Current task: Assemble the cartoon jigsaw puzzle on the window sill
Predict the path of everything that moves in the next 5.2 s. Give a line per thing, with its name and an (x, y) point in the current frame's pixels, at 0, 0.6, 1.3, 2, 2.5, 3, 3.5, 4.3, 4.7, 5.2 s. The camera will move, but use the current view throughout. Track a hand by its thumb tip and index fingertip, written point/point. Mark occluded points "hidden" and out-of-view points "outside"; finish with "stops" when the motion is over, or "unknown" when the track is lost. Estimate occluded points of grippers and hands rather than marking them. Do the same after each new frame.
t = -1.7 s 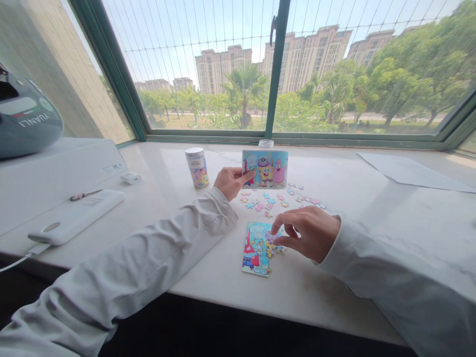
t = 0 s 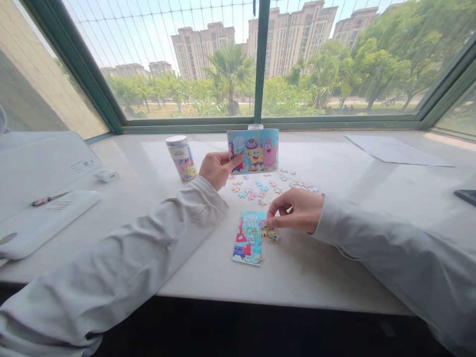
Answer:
cartoon reference picture card: (253, 151) (254, 152) (254, 154) (254, 154) (255, 153) (254, 153) (258, 146) (264, 152) stops
right hand: (260, 227)/(269, 226) (260, 230)/(271, 230) (264, 228)/(272, 231) (264, 234)/(271, 227) (265, 218)/(273, 213) (262, 221)/(267, 212) (287, 161)/(297, 156) (289, 162)/(290, 165) (289, 162)/(294, 169) (289, 163)/(297, 172)

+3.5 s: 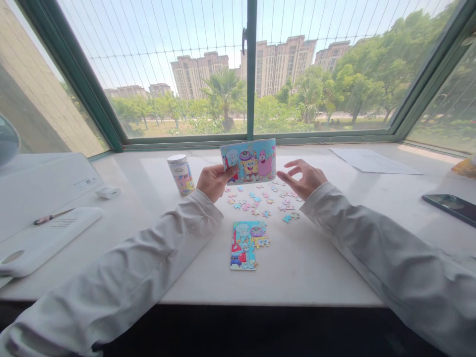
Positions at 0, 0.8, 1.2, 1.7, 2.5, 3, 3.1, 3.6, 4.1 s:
cartoon reference picture card: (249, 162) (255, 167) (255, 167) (257, 168) (257, 169) (257, 168) (257, 168) (258, 167) (262, 169)
right hand: (275, 173)/(285, 168) (277, 174)/(279, 177) (277, 174)/(282, 180) (277, 176)/(285, 183) (276, 174)/(285, 183) (277, 175)/(285, 183) (277, 175)/(285, 183) (280, 175)/(285, 180) (279, 175)/(275, 180)

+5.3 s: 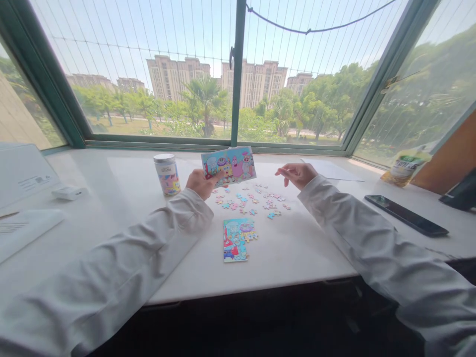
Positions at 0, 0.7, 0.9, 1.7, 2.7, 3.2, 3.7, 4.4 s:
cartoon reference picture card: (229, 167) (227, 167) (228, 169) (232, 167) (234, 170) (239, 177) stops
yellow and red puzzle piece: (286, 206) (286, 206) (286, 206) (271, 200) (260, 247) (256, 244) (262, 249) (255, 247)
left hand: (227, 173)/(222, 181) (224, 176)/(216, 188) (225, 177)/(218, 188) (230, 174)/(226, 178) (231, 176)/(226, 183) (237, 182)/(232, 185) stops
right hand: (278, 170)/(276, 176) (278, 194)/(279, 192) (287, 205)/(281, 199) (269, 204)/(267, 199) (257, 242)/(258, 242) (255, 241)/(258, 239) (260, 243)/(257, 244) (252, 239)/(250, 242)

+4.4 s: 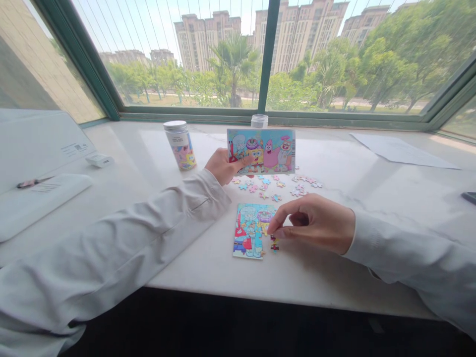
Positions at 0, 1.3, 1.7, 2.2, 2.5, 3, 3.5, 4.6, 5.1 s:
cartoon reference picture card: (261, 152) (262, 152) (262, 151) (262, 152) (261, 152) (261, 152) (261, 152) (261, 152) (255, 162)
left hand: (257, 158)/(254, 162) (259, 159)/(253, 164) (259, 159)/(253, 165) (259, 158)/(255, 160) (258, 158)/(254, 163) (260, 159)/(253, 164) (257, 158)/(252, 163) (256, 158)/(251, 164) (255, 165)/(239, 161)
right hand: (273, 236)/(270, 237) (275, 231)/(275, 234) (274, 227)/(271, 232) (275, 233)/(276, 228) (278, 249)/(279, 236) (285, 247)/(275, 245) (287, 239)/(276, 237) (291, 245)/(278, 234) (290, 245)/(277, 234)

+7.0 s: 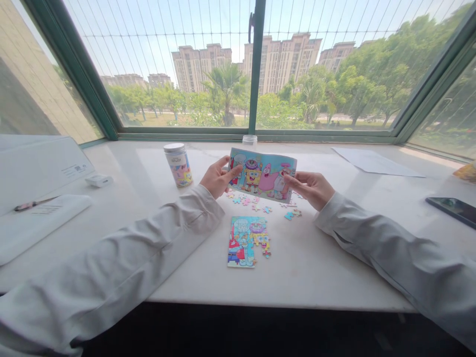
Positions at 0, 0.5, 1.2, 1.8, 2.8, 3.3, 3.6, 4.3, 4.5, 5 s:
cartoon reference picture card: (262, 176) (264, 177) (265, 178) (265, 177) (247, 156) stops
left hand: (248, 167)/(242, 165) (250, 174)/(247, 170) (249, 175)/(248, 169) (248, 175)/(247, 171) (230, 158)/(229, 157) stops
right hand: (284, 177)/(285, 192) (284, 179)/(284, 186) (284, 176)/(285, 184) (286, 175)/(287, 182) (304, 168)/(307, 173) (302, 175)/(306, 179) (304, 177)/(307, 180) (303, 179)/(305, 181) (298, 181)/(299, 182) (274, 198)/(270, 194)

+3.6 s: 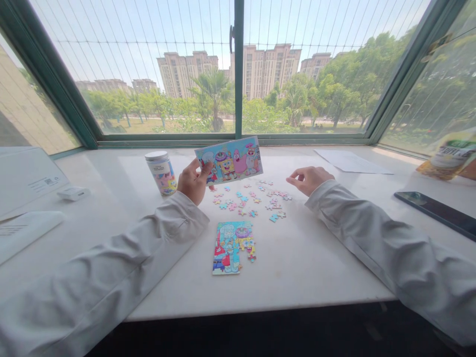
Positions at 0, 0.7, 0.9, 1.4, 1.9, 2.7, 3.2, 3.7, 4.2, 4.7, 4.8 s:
yellow and pale blue puzzle piece: (257, 200) (257, 200) (257, 200) (257, 200) (257, 203) (258, 203) (260, 204) (263, 206) (245, 228) (246, 244) (246, 244)
right hand: (287, 180)/(290, 182) (286, 181)/(289, 183) (282, 183)/(283, 184) (260, 201)/(256, 198) (259, 203)/(256, 199) (260, 203)/(259, 200) (261, 204)/(258, 201) (262, 206)/(264, 202) (240, 225)/(247, 225) (238, 251)/(250, 247) (236, 251)/(249, 248)

